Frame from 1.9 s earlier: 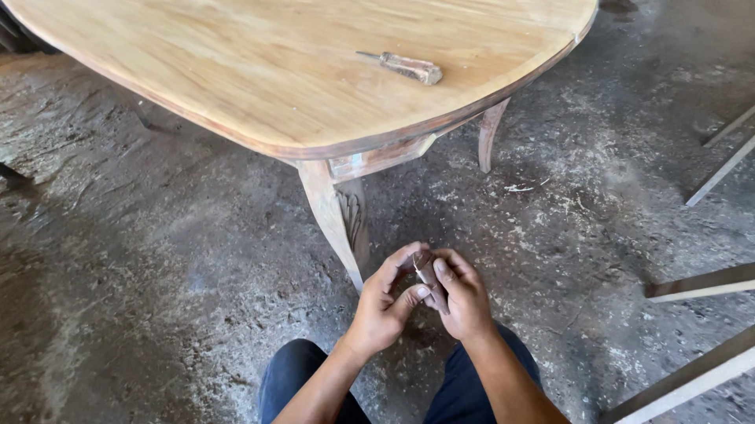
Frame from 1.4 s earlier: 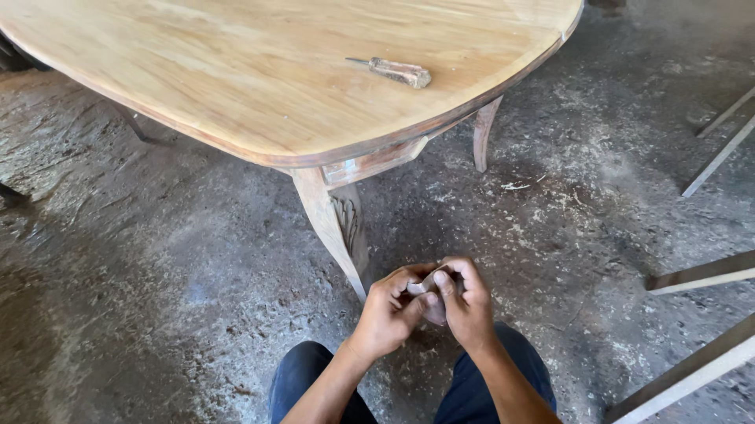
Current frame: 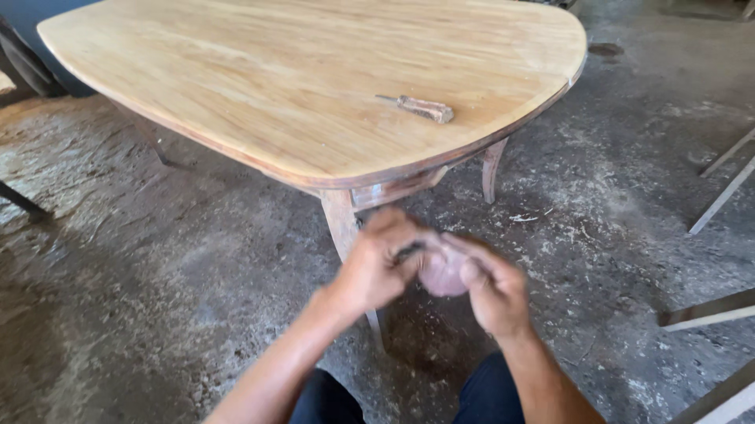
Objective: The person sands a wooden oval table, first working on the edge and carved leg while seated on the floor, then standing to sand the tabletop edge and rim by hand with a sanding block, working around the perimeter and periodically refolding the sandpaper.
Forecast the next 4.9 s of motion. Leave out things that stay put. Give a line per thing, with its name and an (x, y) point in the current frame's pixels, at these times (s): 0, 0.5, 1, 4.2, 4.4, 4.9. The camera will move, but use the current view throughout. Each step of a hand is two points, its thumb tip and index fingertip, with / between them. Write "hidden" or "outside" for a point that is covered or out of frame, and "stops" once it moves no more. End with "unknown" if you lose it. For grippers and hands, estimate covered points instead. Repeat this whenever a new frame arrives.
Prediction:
reddish-brown folded sandpaper: (442, 270) (357, 201) (547, 106) (476, 167) (468, 181) (472, 212)
small chisel with worn wooden handle: (419, 107) (419, 107) (419, 107) hidden hidden (386, 101)
left hand: (435, 248)/(431, 232) (365, 110)/(358, 71) (386, 128)/(374, 92) (407, 138)/(395, 123) (397, 159)/(413, 139) (378, 109)/(389, 95)
right hand: (479, 255)/(465, 234) (420, 181)/(418, 165) (521, 127)/(527, 104) (508, 156)/(508, 140) (493, 168)/(484, 148) (496, 201)/(477, 187)

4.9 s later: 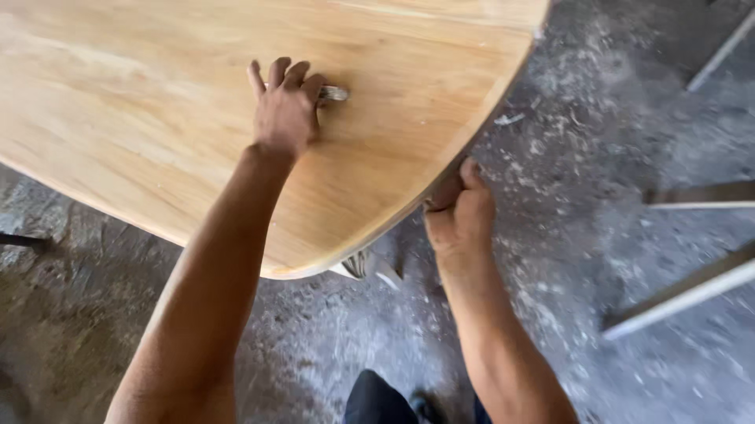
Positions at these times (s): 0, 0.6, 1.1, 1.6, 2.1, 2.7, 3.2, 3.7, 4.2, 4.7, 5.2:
reddish-brown folded sandpaper: (446, 188) (404, 254) (487, 185) (440, 232) (353, 299) (489, 174) (509, 150) (532, 84) (539, 53) (535, 77) outside
small chisel with worn wooden handle: (321, 93) (309, 111) stops
left hand: (315, 101)/(322, 78) (403, 160)/(400, 120) (413, 171)/(408, 129) (413, 171)/(409, 131) (413, 179)/(409, 138) (417, 172)/(412, 127) (413, 180)/(409, 141) (434, 66)/(415, 44) (446, 57)/(422, 30) (445, 58)/(422, 29) (444, 65)/(422, 33)
right hand: (468, 172)/(447, 159) (439, 218)/(416, 211) (497, 181)/(476, 168) (461, 228)/(441, 210) (422, 259)/(397, 244) (508, 168)/(479, 154) (537, 120)/(503, 121) (546, 73)/(517, 73) (553, 32)/(527, 43) (553, 30)/(516, 60) outside

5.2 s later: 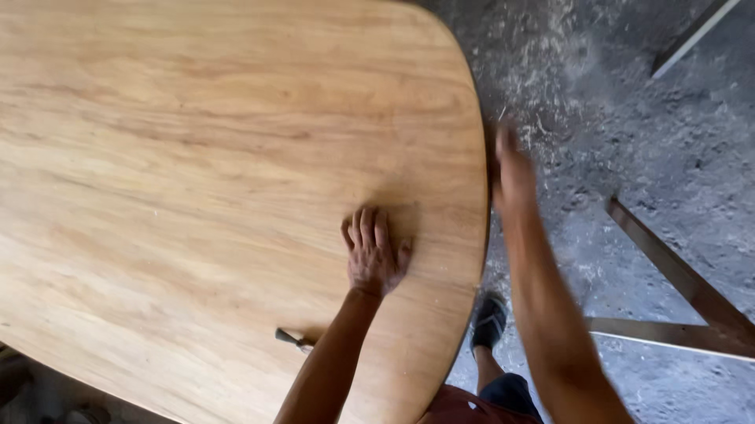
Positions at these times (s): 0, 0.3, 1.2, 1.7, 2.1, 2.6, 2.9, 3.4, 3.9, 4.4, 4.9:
reddish-brown folded sandpaper: (494, 150) (490, 107) outside outside outside outside outside outside outside outside outside
left hand: (407, 241)/(380, 211) (409, 242)/(381, 211) (449, 324)/(436, 292) outside outside outside outside outside outside outside (439, 324)/(437, 291)
right hand: (504, 120)/(489, 125) (499, 78)/(475, 72) outside/(521, 420) outside outside outside outside outside outside outside outside/(424, 423)

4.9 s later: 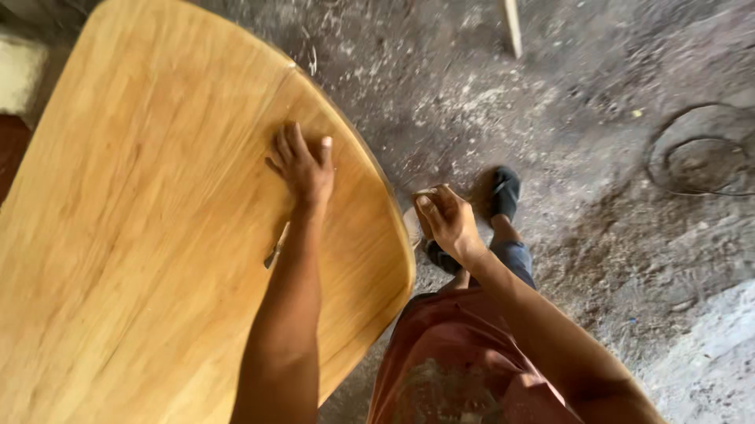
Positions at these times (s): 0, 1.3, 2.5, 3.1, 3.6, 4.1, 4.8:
reddish-brown folded sandpaper: (423, 200) (358, 122) (381, 163) (396, 174) (384, 154) (375, 139) (386, 156)
left hand: (328, 133)/(291, 116) (330, 147)/(293, 129) (329, 138)/(293, 119) (327, 138)/(297, 130) stops
right hand: (422, 204)/(421, 204) (368, 138)/(375, 146) (380, 174)/(392, 175) (380, 163)/(384, 161) (378, 151)/(383, 155) (379, 152)/(384, 154) (382, 162)/(387, 166)

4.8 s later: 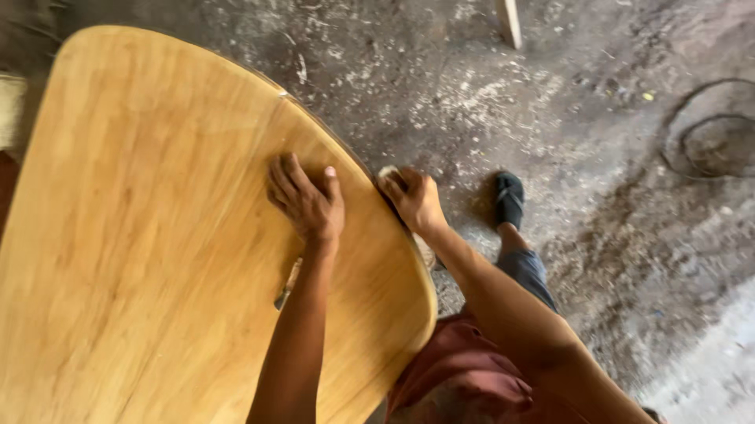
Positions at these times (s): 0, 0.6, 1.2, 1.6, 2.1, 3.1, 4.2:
reddish-brown folded sandpaper: (389, 177) (396, 193) (332, 114) (319, 102) (297, 91) (307, 103) (331, 118)
right hand: (385, 184)/(391, 187) (379, 178)/(384, 174) (339, 122)/(349, 126) (325, 109)/(339, 118) (293, 90)/(306, 97) (296, 98)/(303, 104) (318, 121)/(324, 131)

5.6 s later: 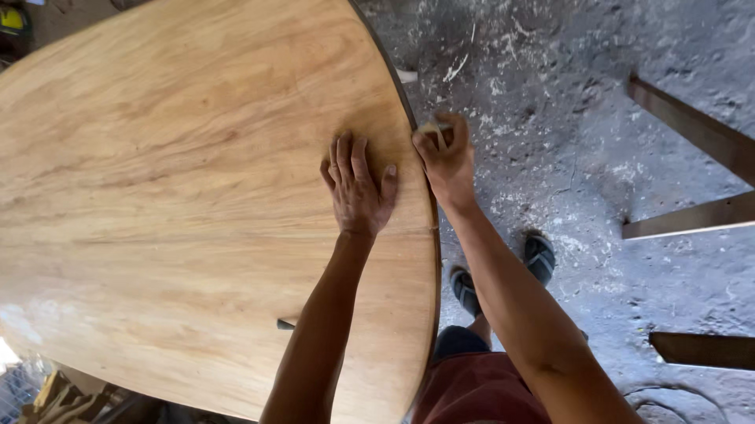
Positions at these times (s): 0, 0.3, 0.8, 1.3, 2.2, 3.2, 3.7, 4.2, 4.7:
reddish-brown folded sandpaper: (432, 131) (426, 161) (413, 116) (391, 80) (408, 67) (447, 140) (442, 131) (440, 138) (453, 206)
right hand: (425, 151)/(433, 148) (419, 154)/(426, 148) (409, 135)/(419, 118) (369, 103)/(396, 59) (401, 73)/(407, 62) (434, 140)/(430, 148) (432, 135)/(430, 152) (424, 118)/(420, 116) (448, 208)/(444, 201)

